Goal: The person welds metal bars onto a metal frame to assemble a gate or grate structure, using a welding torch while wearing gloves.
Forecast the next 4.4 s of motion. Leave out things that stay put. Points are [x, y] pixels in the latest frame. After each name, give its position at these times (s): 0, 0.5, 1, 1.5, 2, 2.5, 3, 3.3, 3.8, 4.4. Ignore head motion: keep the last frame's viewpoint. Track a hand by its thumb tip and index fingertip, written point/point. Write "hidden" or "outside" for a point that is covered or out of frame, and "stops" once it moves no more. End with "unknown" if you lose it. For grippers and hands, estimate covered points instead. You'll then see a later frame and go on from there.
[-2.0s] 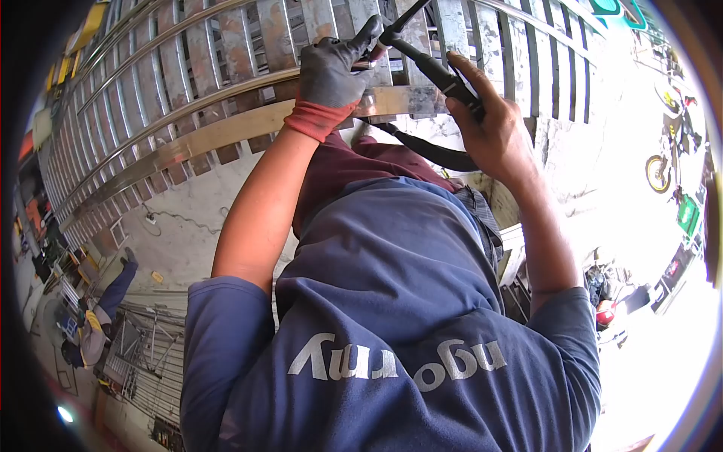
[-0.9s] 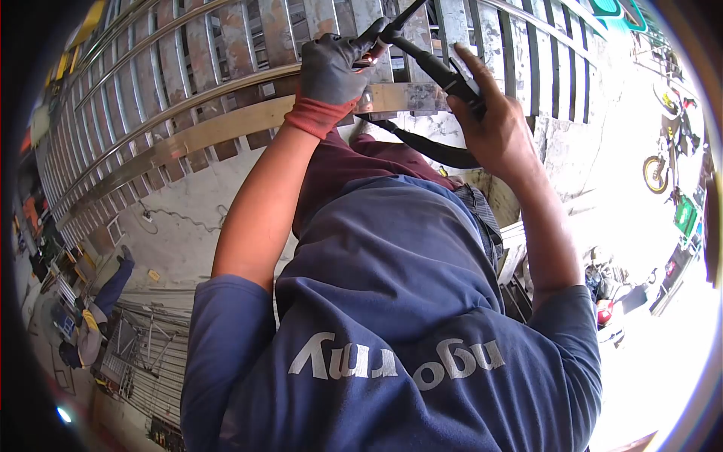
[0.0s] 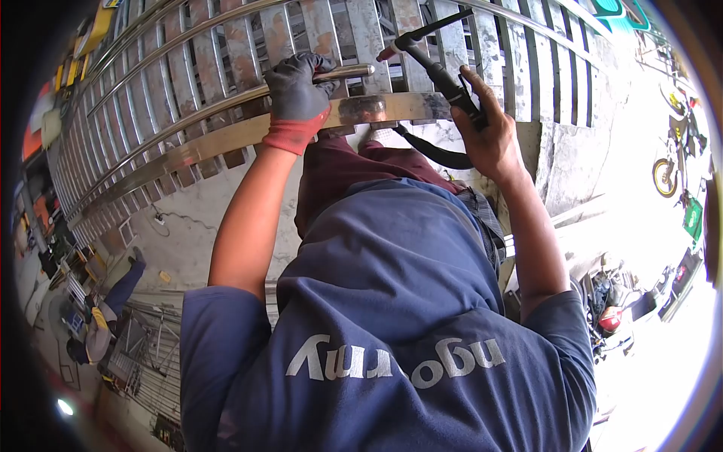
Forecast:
black TIG welding torch: [442, 79] [441, 77] [432, 78] [429, 75] [428, 76] [427, 75] [432, 75] [429, 76] [428, 76] [433, 73]
left hand: [335, 80]/[326, 66] [338, 79]/[337, 62] [337, 80]/[339, 59] [338, 78]/[339, 58] [338, 79]/[339, 59] [340, 79]/[340, 59] [339, 77]/[340, 59] [337, 74]/[339, 59] [336, 73]/[335, 59] [339, 74]/[332, 57]
right hand: [454, 113]/[466, 69] [454, 110]/[462, 68] [450, 111]/[454, 67] [447, 108]/[451, 64] [447, 109]/[449, 65] [448, 108]/[449, 65] [450, 109]/[457, 64] [448, 111]/[452, 66] [447, 111]/[448, 67] [449, 108]/[459, 63]

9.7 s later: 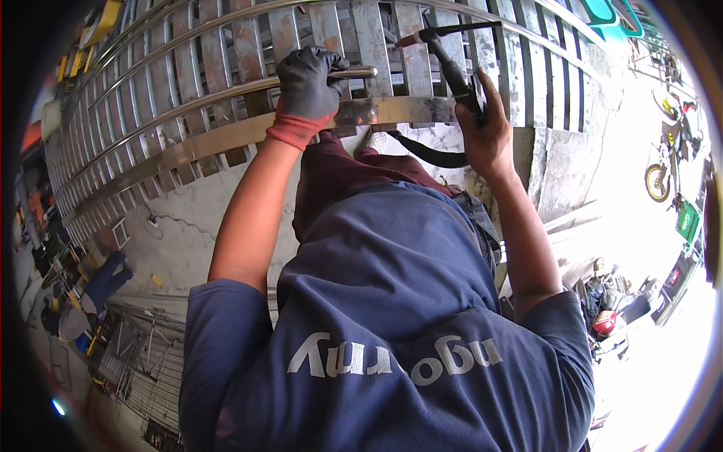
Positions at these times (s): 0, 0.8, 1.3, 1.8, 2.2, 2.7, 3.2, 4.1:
black TIG welding torch: [453, 76] [561, 92] [523, 24] [518, 33] [522, 33] [526, 55] hidden hidden
long stainless steel tube: [176, 112] [177, 115] [152, 130] [152, 130] [152, 130] [152, 130] [152, 130] [88, 179]
left hand: [345, 78]/[342, 56] [345, 76]/[342, 78] [295, 157]/[278, 112] [266, 262]/[242, 248] [265, 293]/[244, 285] [279, 324]/[263, 319] [286, 325]/[273, 323] [227, 311]/[216, 310]
right hand: [461, 110]/[482, 72] [570, 132]/[603, 127] [538, 56]/[566, 43] [519, 50]/[550, 38] [506, 57]/[549, 50] [500, 85]/[554, 75] [213, 144]/[177, 124] [164, 114]/[166, 107]

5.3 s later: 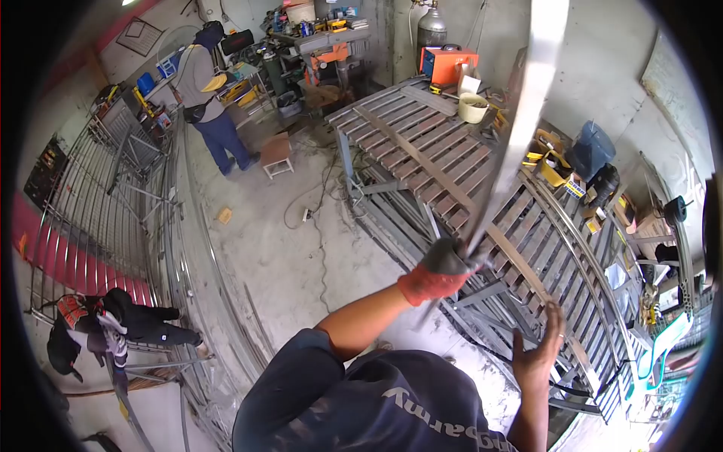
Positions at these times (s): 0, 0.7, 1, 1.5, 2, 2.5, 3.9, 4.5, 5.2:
long stainless steel tube: [477, 232] [442, 309] [471, 281] [494, 231] [481, 206] [496, 219] [508, 235] stops
left hand: [480, 258]/[479, 264] [461, 335]/[460, 327] [487, 303]/[486, 300] [493, 236]/[490, 234] [478, 203]/[475, 203] [500, 201]/[505, 188] [580, 329]/[576, 315] [559, 320]/[558, 323] [563, 323]/[559, 325]
right hand: [522, 333]/[552, 305] [571, 424]/[569, 435] [550, 436]/[552, 438] [573, 372]/[581, 366] [576, 347]/[581, 339] [567, 323]/[568, 321] [631, 352]/[634, 345] [635, 288]/[638, 285] [637, 286]/[636, 284]

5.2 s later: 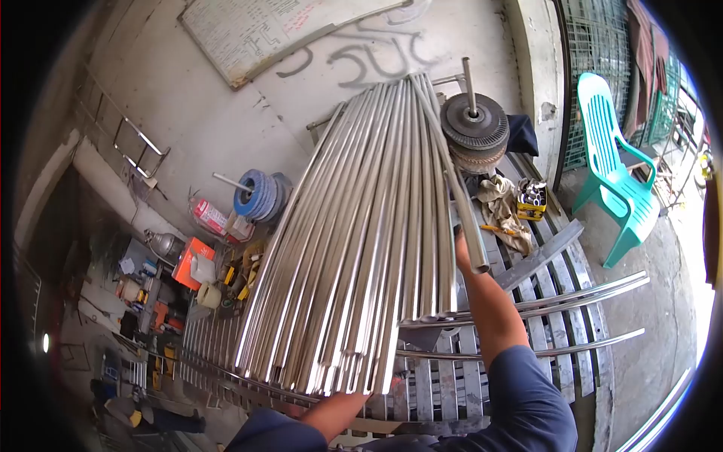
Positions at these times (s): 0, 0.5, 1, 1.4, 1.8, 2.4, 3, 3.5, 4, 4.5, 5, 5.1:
long stainless steel tube: [262, 384] [262, 384] [262, 384] [262, 384] [262, 384] [273, 384] [279, 383] [279, 387] [291, 390] stops
small steel end cap: hidden hidden outside outside outside outside [421, 428] [380, 405] [372, 403] stops
left hand: [393, 383]/[400, 381] [384, 392]/[379, 378] outside outside outside [343, 412]/[344, 399] [368, 403]/[366, 394] [369, 405]/[367, 386] stops
right hand: [453, 235]/[451, 234] [422, 419]/[427, 408] outside outside outside outside [418, 433]/[425, 425] [380, 410]/[384, 401] [373, 406]/[374, 398] [380, 405]/[380, 401] [401, 401]/[401, 393] [445, 393]/[449, 384]

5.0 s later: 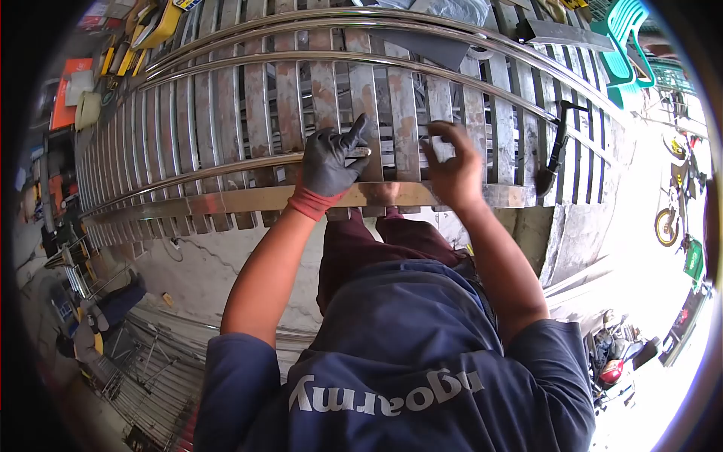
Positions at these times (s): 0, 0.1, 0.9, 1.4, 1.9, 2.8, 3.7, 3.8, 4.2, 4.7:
black TIG welding torch: [556, 153] [556, 153] [606, 186] [558, 157] [438, 149] [414, 148] [423, 144] [438, 141] [463, 156] [473, 160]
left hand: [364, 157]/[369, 116] [364, 156]/[369, 113] [366, 155]/[375, 115] [367, 155]/[374, 115] [364, 153]/[367, 115] [363, 147]/[369, 128] [362, 151]/[367, 121] [363, 152]/[368, 120] [360, 154]/[364, 112] [355, 154]/[352, 112]
right hand: [427, 143]/[431, 128] [500, 137]/[515, 123] [582, 201]/[600, 201] [556, 195]/[583, 161] [460, 177]/[459, 132] [434, 168]/[425, 128] [443, 166]/[442, 121] [456, 166]/[460, 118] [470, 183]/[490, 144] [479, 187]/[500, 151]

